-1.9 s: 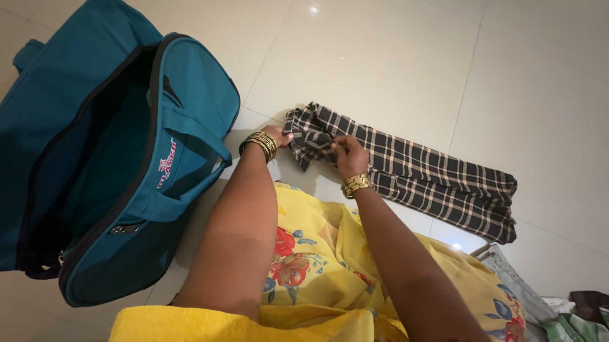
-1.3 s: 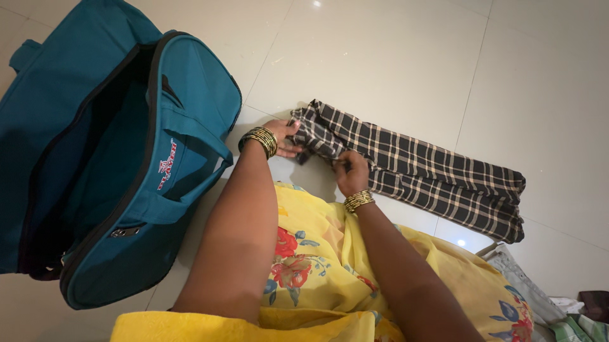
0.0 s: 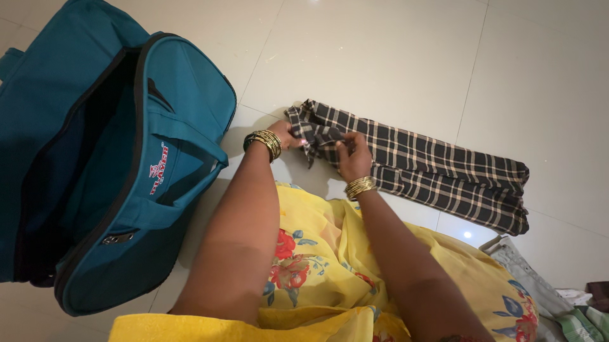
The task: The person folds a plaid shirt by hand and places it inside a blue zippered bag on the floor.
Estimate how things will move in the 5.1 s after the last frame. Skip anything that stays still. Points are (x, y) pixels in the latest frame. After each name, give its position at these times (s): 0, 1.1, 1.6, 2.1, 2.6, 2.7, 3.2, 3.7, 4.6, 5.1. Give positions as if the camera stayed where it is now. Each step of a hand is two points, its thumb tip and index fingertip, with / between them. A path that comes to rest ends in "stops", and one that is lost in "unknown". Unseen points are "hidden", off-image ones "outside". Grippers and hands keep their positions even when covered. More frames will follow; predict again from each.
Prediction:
black and cream plaid shirt: (411, 168) (406, 168) (371, 172) (364, 169) (404, 175) (423, 180) (379, 160) (388, 164) (463, 128) (406, 153)
left hand: (304, 144)/(298, 134) (279, 151)/(274, 146) (276, 131)/(263, 126) (303, 123)/(293, 111) (307, 90)/(301, 82) (308, 88)/(301, 80) (308, 98)/(300, 91) (313, 110)/(304, 101) (325, 111)/(316, 100) (331, 111)/(322, 98)
right hand: (338, 144)/(342, 143) (333, 167)/(335, 158) (506, 177)/(508, 172) (527, 186)/(519, 204) (538, 183)/(544, 189) (549, 189)/(561, 191) (403, 135)/(418, 125) (481, 180)/(487, 186) (516, 117)/(515, 114) (386, 195)/(380, 172)

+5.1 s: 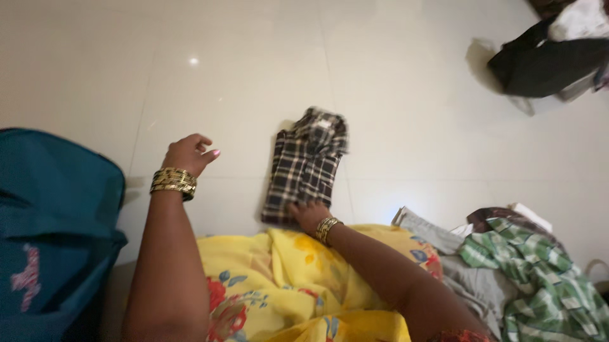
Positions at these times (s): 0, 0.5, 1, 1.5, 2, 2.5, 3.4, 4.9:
black and cream plaid shirt: (304, 169) (300, 191) (307, 189) (305, 186) (299, 182) (298, 183) (293, 182) (292, 180)
left hand: (218, 154)/(207, 145) (256, 212)/(251, 194) (303, 246)/(306, 238) (294, 171)/(292, 172) (305, 161)/(301, 158) (303, 160)/(300, 159) (297, 160)/(292, 153) (284, 147)/(283, 146)
right hand: (299, 212)/(288, 194) (313, 251)/(297, 233) (333, 245)/(317, 245) (330, 166)/(328, 167) (316, 159)/(315, 163) (314, 162)/(316, 164) (313, 161)/(312, 160) (307, 157)/(309, 152)

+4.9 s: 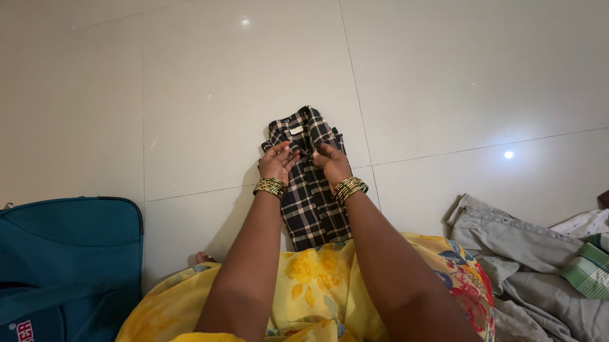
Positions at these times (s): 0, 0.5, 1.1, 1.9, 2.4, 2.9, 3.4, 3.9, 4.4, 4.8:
left hand: (287, 146)/(287, 144) (293, 157)/(279, 143) (280, 166)/(274, 160) (292, 137)/(292, 139) (298, 125)/(293, 113) (277, 114)/(270, 113) (264, 190)/(256, 189) (278, 167)/(274, 171) (262, 157)/(271, 154) (265, 162)/(242, 132)
right hand: (314, 154)/(319, 144) (313, 160)/(318, 136) (338, 151)/(341, 138) (323, 157)/(317, 149) (310, 169)/(318, 159) (313, 171)/(322, 153) (360, 154)/(359, 149) (331, 161)/(342, 157) (327, 143)/(320, 139) (330, 152)/(333, 133)

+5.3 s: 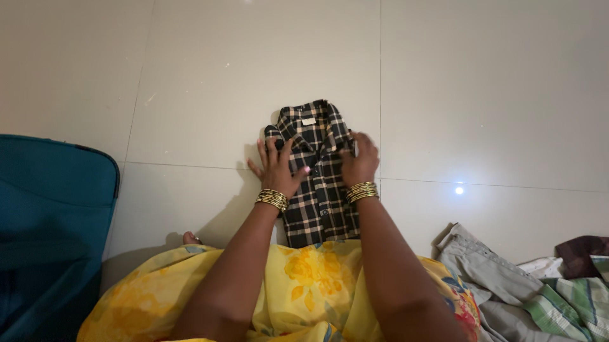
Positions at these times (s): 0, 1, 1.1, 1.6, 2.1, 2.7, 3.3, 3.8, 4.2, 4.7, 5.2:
black and cream plaid shirt: (314, 175) (309, 171) (309, 175) (309, 181) (297, 183) (305, 174) (308, 165) (309, 162) stops
left hand: (309, 172)/(292, 144) (290, 165)/(287, 162) (259, 173)/(253, 166) (223, 223)/(218, 209) (238, 220)/(228, 206) (288, 232)/(275, 225) (282, 213)/(284, 208) (287, 211)/(287, 211) (277, 203)/(280, 203) (268, 205)/(270, 213) (277, 201)/(275, 212)
right hand: (341, 152)/(349, 136) (320, 160)/(315, 140) (321, 159)/(316, 144) (280, 243)/(288, 202) (332, 197)/(334, 182) (345, 227)/(351, 226) (346, 211)/(340, 213) (342, 205)/(341, 211) (349, 203)/(351, 206) (351, 210)/(350, 213) (349, 205)/(342, 207)

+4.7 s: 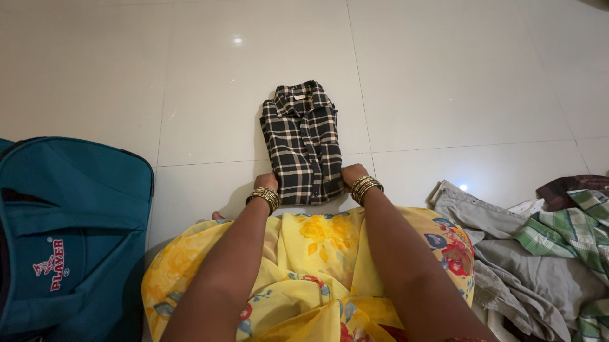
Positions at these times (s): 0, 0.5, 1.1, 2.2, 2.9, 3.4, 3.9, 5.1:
left hand: (271, 175)/(274, 184) (279, 166)/(278, 178) (279, 174)/(264, 178) (303, 206)/(303, 167) (319, 202)/(307, 161) (307, 201)/(313, 177) (307, 200)/(306, 176) (307, 176)/(292, 144)
right hand: (344, 176)/(344, 179) (341, 165)/(335, 168) (339, 167)/(338, 174) (305, 166)/(318, 145) (296, 112)/(306, 98) (272, 150)/(282, 122) (241, 99)/(264, 79) (323, 84)/(322, 97)

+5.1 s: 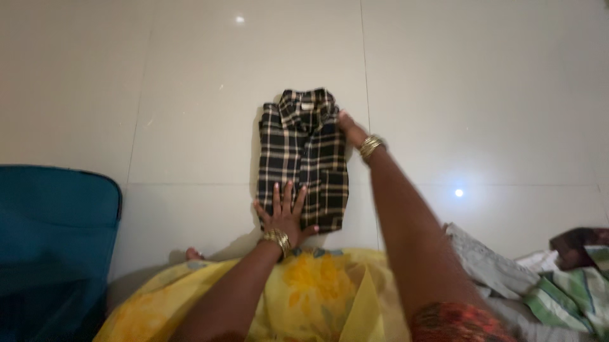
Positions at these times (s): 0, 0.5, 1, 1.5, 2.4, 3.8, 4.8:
black and cream plaid shirt: (304, 161) (302, 148) (313, 157) (314, 162) (300, 191) (311, 183) (308, 176)
left hand: (320, 229)/(304, 187) (300, 208)/(257, 171) (305, 232)/(261, 184) (303, 233)/(256, 177) (288, 187)/(264, 163) (246, 141)/(242, 145) (246, 205)/(225, 190)
right hand: (344, 115)/(341, 122) (348, 177)/(359, 154) (266, 197)/(259, 171) (299, 125)/(309, 101) (320, 181)/(336, 154) (331, 173)/(343, 148) (330, 168)/(341, 142)

